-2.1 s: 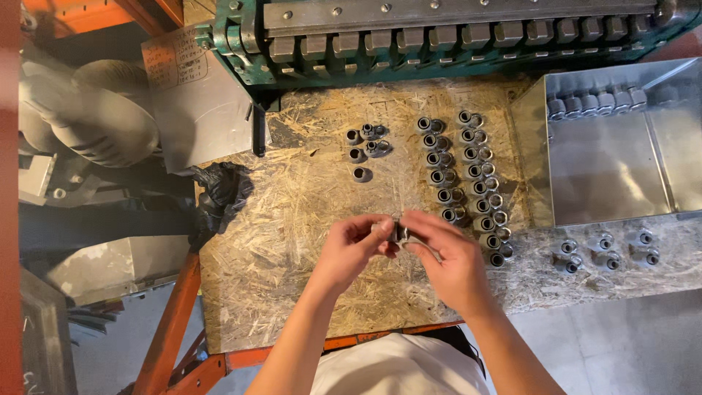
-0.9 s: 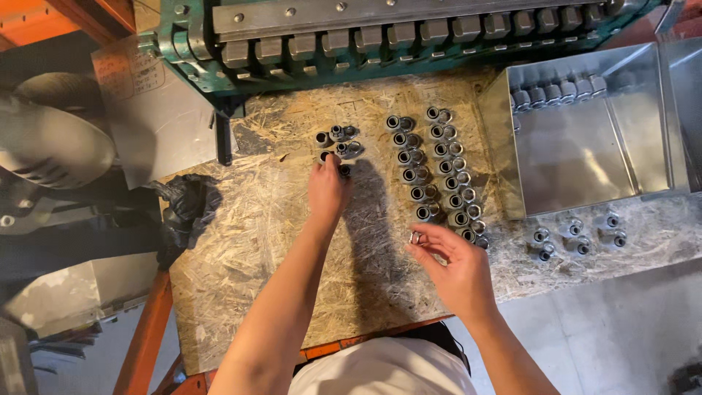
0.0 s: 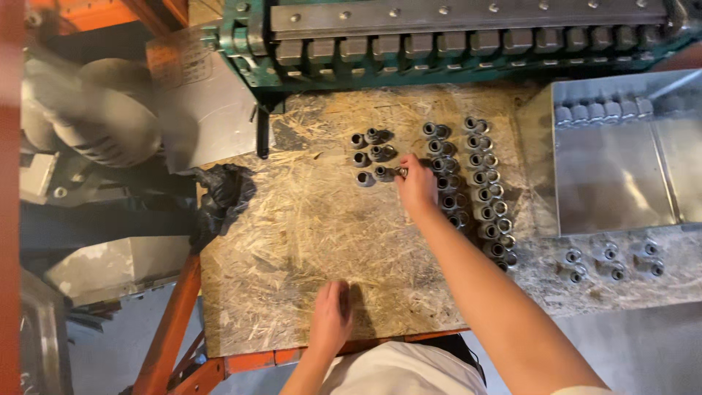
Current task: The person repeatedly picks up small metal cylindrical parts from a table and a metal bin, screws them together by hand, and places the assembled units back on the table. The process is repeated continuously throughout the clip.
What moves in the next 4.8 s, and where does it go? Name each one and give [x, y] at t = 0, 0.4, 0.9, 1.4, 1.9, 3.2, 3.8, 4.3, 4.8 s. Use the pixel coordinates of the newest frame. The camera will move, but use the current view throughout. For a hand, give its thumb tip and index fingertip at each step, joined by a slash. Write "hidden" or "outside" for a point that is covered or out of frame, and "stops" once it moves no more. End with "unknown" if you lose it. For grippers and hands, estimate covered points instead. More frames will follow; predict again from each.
grey domed gland cap: hidden hidden hidden [549, 143] [539, 173] [383, 261] [397, 253] [398, 256] [405, 254]
grey cable gland body: hidden hidden hidden [547, 146] [533, 172] [403, 242] [411, 240] [410, 243] [416, 243]
silver locknut ring: hidden hidden hidden hidden hidden [415, 235] [421, 238] [422, 241] [428, 241]
left hand: [349, 308]/[348, 290] [343, 309]/[342, 293] [342, 305]/[342, 294] [337, 301]/[336, 289] [392, 272]/[384, 250] [395, 263]/[402, 244] [406, 247]/[401, 219] [415, 261]/[419, 235] [422, 268]/[408, 217]
right hand: [399, 178]/[400, 164] [398, 174]/[396, 161] [571, 183]/[571, 176] [535, 146]/[546, 145] [527, 182]/[532, 166] [415, 244]/[411, 218] [420, 250]/[416, 224] [421, 249]/[415, 224] [424, 252]/[423, 223]

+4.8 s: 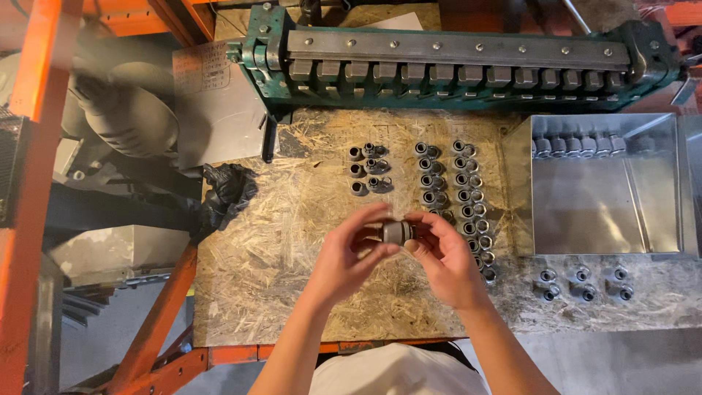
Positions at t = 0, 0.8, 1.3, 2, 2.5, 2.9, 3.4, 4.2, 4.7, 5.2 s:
grey domed gland cap: [385, 233] [386, 246] [354, 208] [362, 207] stops
grey cable gland body: [398, 233] [400, 243] [418, 241] [405, 240] [391, 234] [389, 229] [389, 233] [373, 202] stops
silver locknut ring: [409, 232] [411, 243] [430, 241] [418, 239] [402, 233] [400, 229] [400, 233] [404, 263] [401, 251] [395, 200]
left hand: [400, 251]/[392, 207] [393, 235]/[399, 240] [362, 215]/[353, 198] [372, 214]/[369, 210] [393, 238]/[390, 222] [391, 235]/[386, 218] [391, 239]/[385, 220] [378, 213]/[374, 195] [375, 229]/[366, 211] [357, 292]/[352, 279]
right hand: [406, 243]/[407, 218] [404, 256]/[405, 232] [427, 252]/[429, 229] [417, 249]/[419, 231] [404, 242]/[402, 225] [420, 225]/[411, 210] [399, 231]/[393, 233] [399, 274]/[402, 253] [395, 263]/[398, 241] [395, 202]/[392, 193]

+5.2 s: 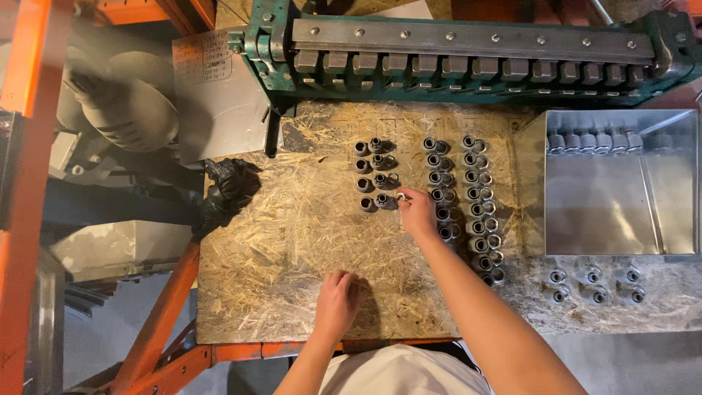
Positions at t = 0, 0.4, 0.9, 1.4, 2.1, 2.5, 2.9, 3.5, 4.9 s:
grey domed gland cap: hidden hidden hidden hidden [556, 166] [494, 238] [430, 264] [419, 265] [408, 266]
grey cable gland body: hidden hidden hidden [547, 146] [559, 168] [492, 239] [433, 259] [425, 261] [415, 263]
silver locknut ring: hidden hidden hidden hidden hidden hidden [445, 258] [436, 263] [427, 264]
left hand: [361, 291]/[357, 277] [360, 293]/[360, 282] [362, 293]/[365, 283] [361, 293]/[363, 283] [358, 291]/[363, 284] [421, 275]/[416, 239] [436, 276]/[438, 249] [435, 276]/[430, 250] [404, 254]/[389, 218]
right hand: [402, 200]/[399, 190] [399, 204]/[394, 187] [561, 166]/[565, 157] [543, 149]/[542, 140] [547, 164]/[558, 168] [486, 246]/[484, 228] [433, 262]/[432, 241] [432, 264]/[431, 247] [424, 266]/[424, 250]

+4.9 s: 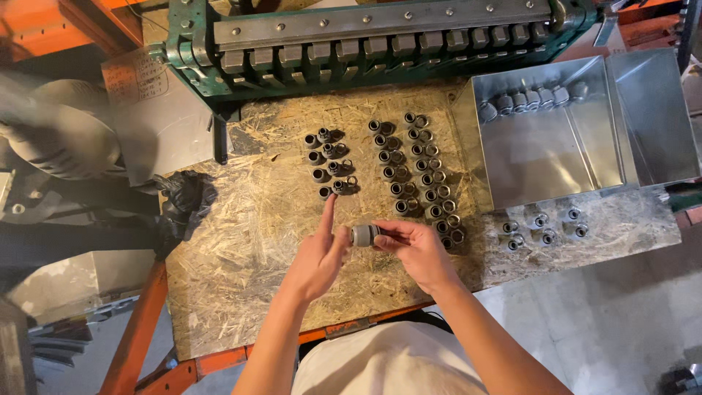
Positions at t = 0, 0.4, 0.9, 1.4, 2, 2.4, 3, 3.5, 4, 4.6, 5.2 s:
grey domed gland cap: [352, 236] [356, 233] [350, 240] [325, 216] stops
grey cable gland body: [364, 235] [368, 232] [364, 237] [375, 233] [373, 240] [363, 234] [358, 225] [358, 230] [357, 235] [357, 244] [341, 218]
left hand: [347, 226]/[333, 197] [373, 240]/[366, 221] [351, 216]/[362, 241] [333, 223]/[320, 207] [353, 228]/[351, 210] [371, 246]/[366, 222] [364, 235]/[359, 213] [366, 239]/[360, 219] [363, 245]/[357, 224] [365, 254]/[360, 236] [352, 224]/[342, 210]
right hand: [376, 237]/[374, 223] [375, 236]/[375, 222] [372, 239]/[372, 224] [385, 237]/[387, 220] [383, 242]/[384, 229] [373, 233]/[371, 221] [394, 216]/[381, 197] [397, 215]/[380, 210] [369, 246]/[367, 225] [372, 245]/[367, 233] [383, 253]/[376, 236]

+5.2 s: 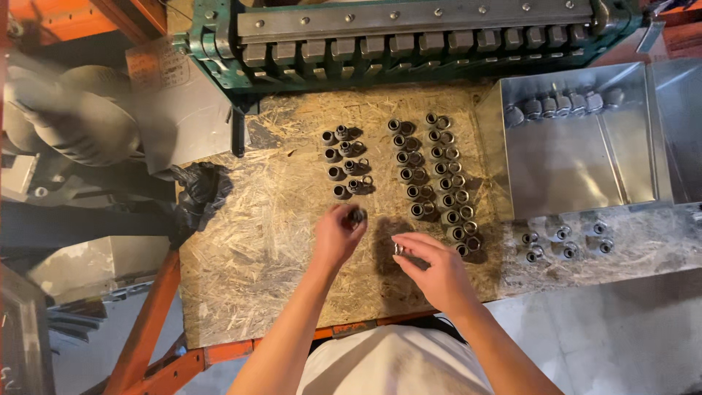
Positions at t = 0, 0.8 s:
silver locknut ring: [397, 249] [390, 233]
right hand: [398, 257]/[392, 239] [383, 242]/[388, 223]

